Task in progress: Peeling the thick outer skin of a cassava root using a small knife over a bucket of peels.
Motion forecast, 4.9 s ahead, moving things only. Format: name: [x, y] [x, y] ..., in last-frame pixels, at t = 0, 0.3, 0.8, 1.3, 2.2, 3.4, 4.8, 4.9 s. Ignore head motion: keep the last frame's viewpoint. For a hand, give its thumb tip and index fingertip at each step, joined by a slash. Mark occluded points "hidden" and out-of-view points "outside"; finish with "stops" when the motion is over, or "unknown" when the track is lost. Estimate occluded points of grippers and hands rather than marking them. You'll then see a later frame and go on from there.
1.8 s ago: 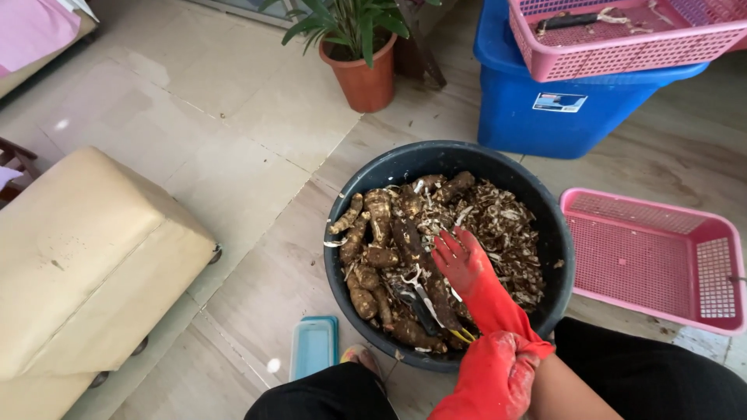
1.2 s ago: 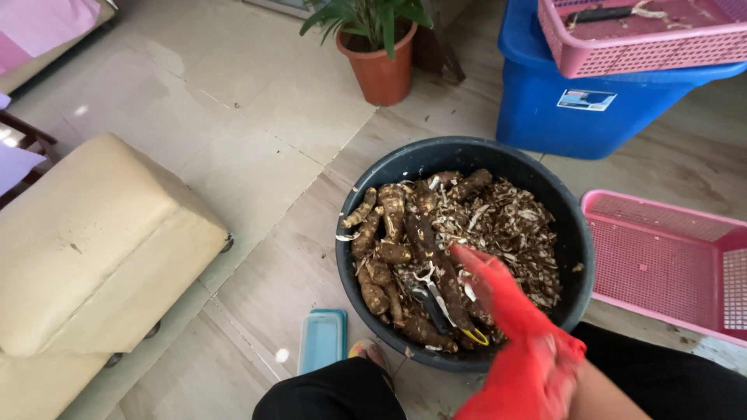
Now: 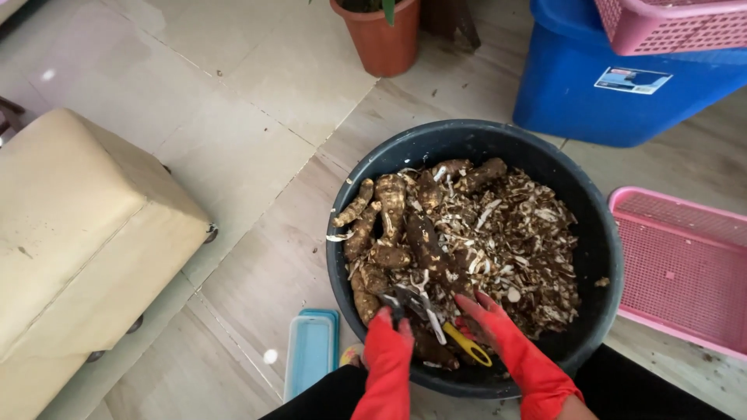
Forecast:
long cassava root: [440, 266] [446, 287] [450, 308] [456, 293] [473, 292] [468, 297] [462, 296] [459, 296]
black-handled peeler: [392, 308] [390, 309] [418, 313] [440, 302] [447, 249] [441, 247] [446, 250] [435, 257]
left hand: [404, 319]/[388, 308] [400, 321]/[382, 310] [410, 316]/[405, 301] [445, 319]/[429, 295] [446, 253]/[435, 242] [442, 251]/[429, 245] [445, 257]/[432, 239] [433, 264]/[419, 245]
right hand: [458, 297]/[475, 292] [471, 309]/[465, 312] [469, 334]/[465, 339] [468, 316]/[480, 316] [475, 315]/[478, 315] [461, 316]/[477, 315] [436, 334]/[459, 318] [434, 339]/[467, 318]

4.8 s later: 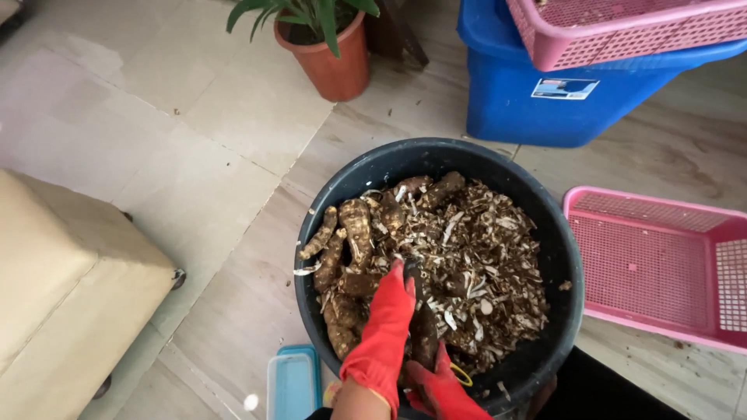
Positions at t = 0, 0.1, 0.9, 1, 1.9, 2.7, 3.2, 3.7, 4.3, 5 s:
black-handled peeler: [411, 272] [401, 281] [405, 313] [400, 308] [400, 283] [414, 321] [419, 306] [410, 306] [417, 324] [403, 301]
left hand: [412, 278]/[398, 260] [401, 287]/[386, 268] [405, 324]/[396, 310] [396, 310]/[392, 308] [402, 293]/[388, 278] [411, 329]/[405, 322] [424, 321]/[410, 302] [417, 317]/[398, 299] [417, 333]/[415, 325] [409, 313]/[393, 299]
right hand: [408, 362]/[432, 340] [407, 367]/[440, 339] [415, 350]/[422, 344] [413, 351]/[423, 341] [413, 364]/[442, 339] [414, 365]/[428, 353] [416, 371]/[431, 348] [414, 381]/[444, 350] stops

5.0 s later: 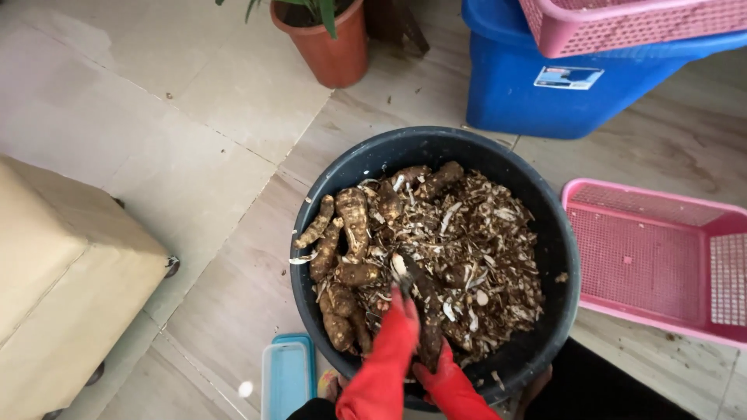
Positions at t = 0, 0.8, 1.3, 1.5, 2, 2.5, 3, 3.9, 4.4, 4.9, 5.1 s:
black-handled peeler: [405, 288] [414, 312] [414, 315] [397, 263] [391, 272] [397, 278] [400, 311] [400, 261] [404, 263] [401, 291] [399, 260]
left hand: [410, 299]/[394, 285] [417, 316]/[408, 306] [417, 326]/[407, 311] [399, 270]/[391, 267] [391, 276]/[384, 274] [399, 281]/[394, 282] [398, 314]/[389, 302] [401, 269]/[396, 264] [402, 275]/[402, 268] [400, 296]/[390, 286] [401, 266]/[392, 261]
right hand: [414, 364]/[444, 336] [421, 360]/[441, 331] [420, 362]/[441, 331] [419, 360]/[441, 329] [417, 364]/[440, 329] [419, 364]/[441, 327] [423, 355]/[438, 328] [432, 359]/[448, 320] stops

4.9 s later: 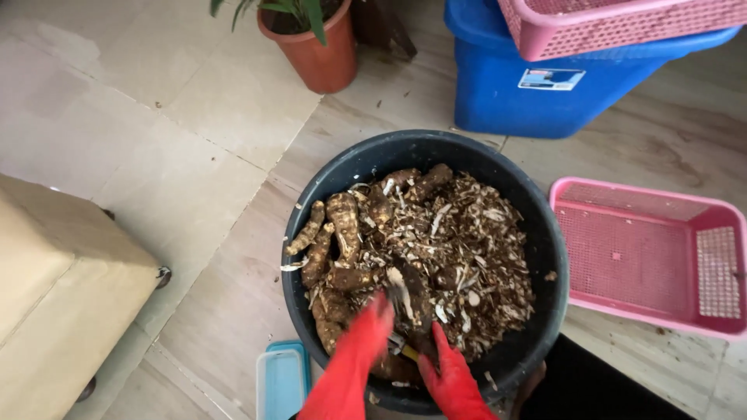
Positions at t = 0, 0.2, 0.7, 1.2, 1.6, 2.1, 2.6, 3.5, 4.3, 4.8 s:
black-handled peeler: [392, 296] [390, 266] [388, 287] [400, 332] [401, 290] [401, 273] [402, 274] [403, 323] [400, 319] [412, 338]
left hand: [391, 302]/[382, 292] [391, 271]/[384, 266] [386, 298]/[383, 285] [401, 342]/[396, 325] [404, 305]/[389, 285] [403, 283]/[389, 269] [405, 282]/[389, 267] [407, 339]/[391, 311] [403, 326]/[391, 307] [415, 354]/[399, 328]

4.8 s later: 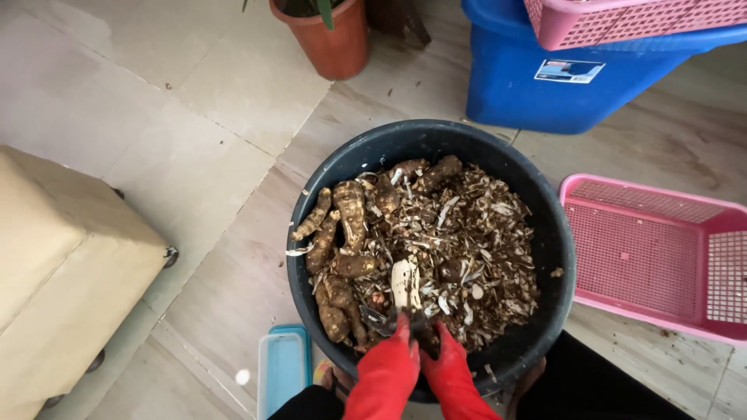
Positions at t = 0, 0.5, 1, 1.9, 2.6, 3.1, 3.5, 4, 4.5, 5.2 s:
long cassava root: [412, 306] [413, 304] [420, 309] [425, 309] [431, 307] [440, 304] [444, 302] [449, 302] [450, 301] [435, 303]
black-handled peeler: [414, 324] [412, 313] [413, 307] [410, 292] [421, 332] [424, 326] [424, 321] [431, 329] [434, 324] [406, 289]
left hand: [418, 341]/[403, 314] [414, 324]/[402, 297] [416, 325]/[401, 301] [413, 304]/[399, 284] [416, 342]/[408, 321] [420, 334]/[416, 318] [423, 331]/[419, 311] [429, 338]/[424, 317] [431, 331]/[426, 312] [406, 301]/[410, 303]
right hand: [418, 348]/[439, 321] [420, 338]/[434, 319] [441, 328]/[437, 318] [439, 311]/[425, 325] [447, 315]/[438, 318] [452, 326]/[437, 318] [466, 317]/[448, 318] [475, 330]/[465, 315] [465, 320]/[451, 318] [456, 329]/[443, 323]

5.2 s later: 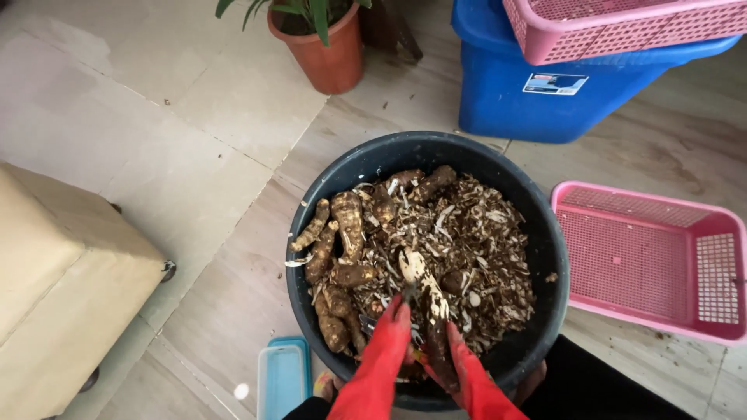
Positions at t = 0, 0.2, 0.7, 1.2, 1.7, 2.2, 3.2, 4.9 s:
long cassava root: [435, 309] [437, 305] [442, 307] [432, 307] [433, 307] [435, 307] [443, 302] [454, 304]
black-handled peeler: [406, 295] [426, 316] [434, 323] [429, 320] [430, 319] [429, 319] [431, 290] [451, 349]
left hand: [407, 307]/[410, 309] [425, 326]/[417, 313] [434, 338]/[426, 320] [427, 333]/[419, 315] [429, 329]/[417, 308] [428, 333]/[418, 314] [435, 307]/[425, 292] [447, 356]/[444, 337]
right hand: [457, 334]/[444, 328] [452, 325]/[430, 334] [482, 337]/[449, 329] [448, 340]/[448, 328] [458, 321]/[441, 334] [444, 353]/[460, 318] [461, 315]/[448, 328] [457, 345]/[463, 331]

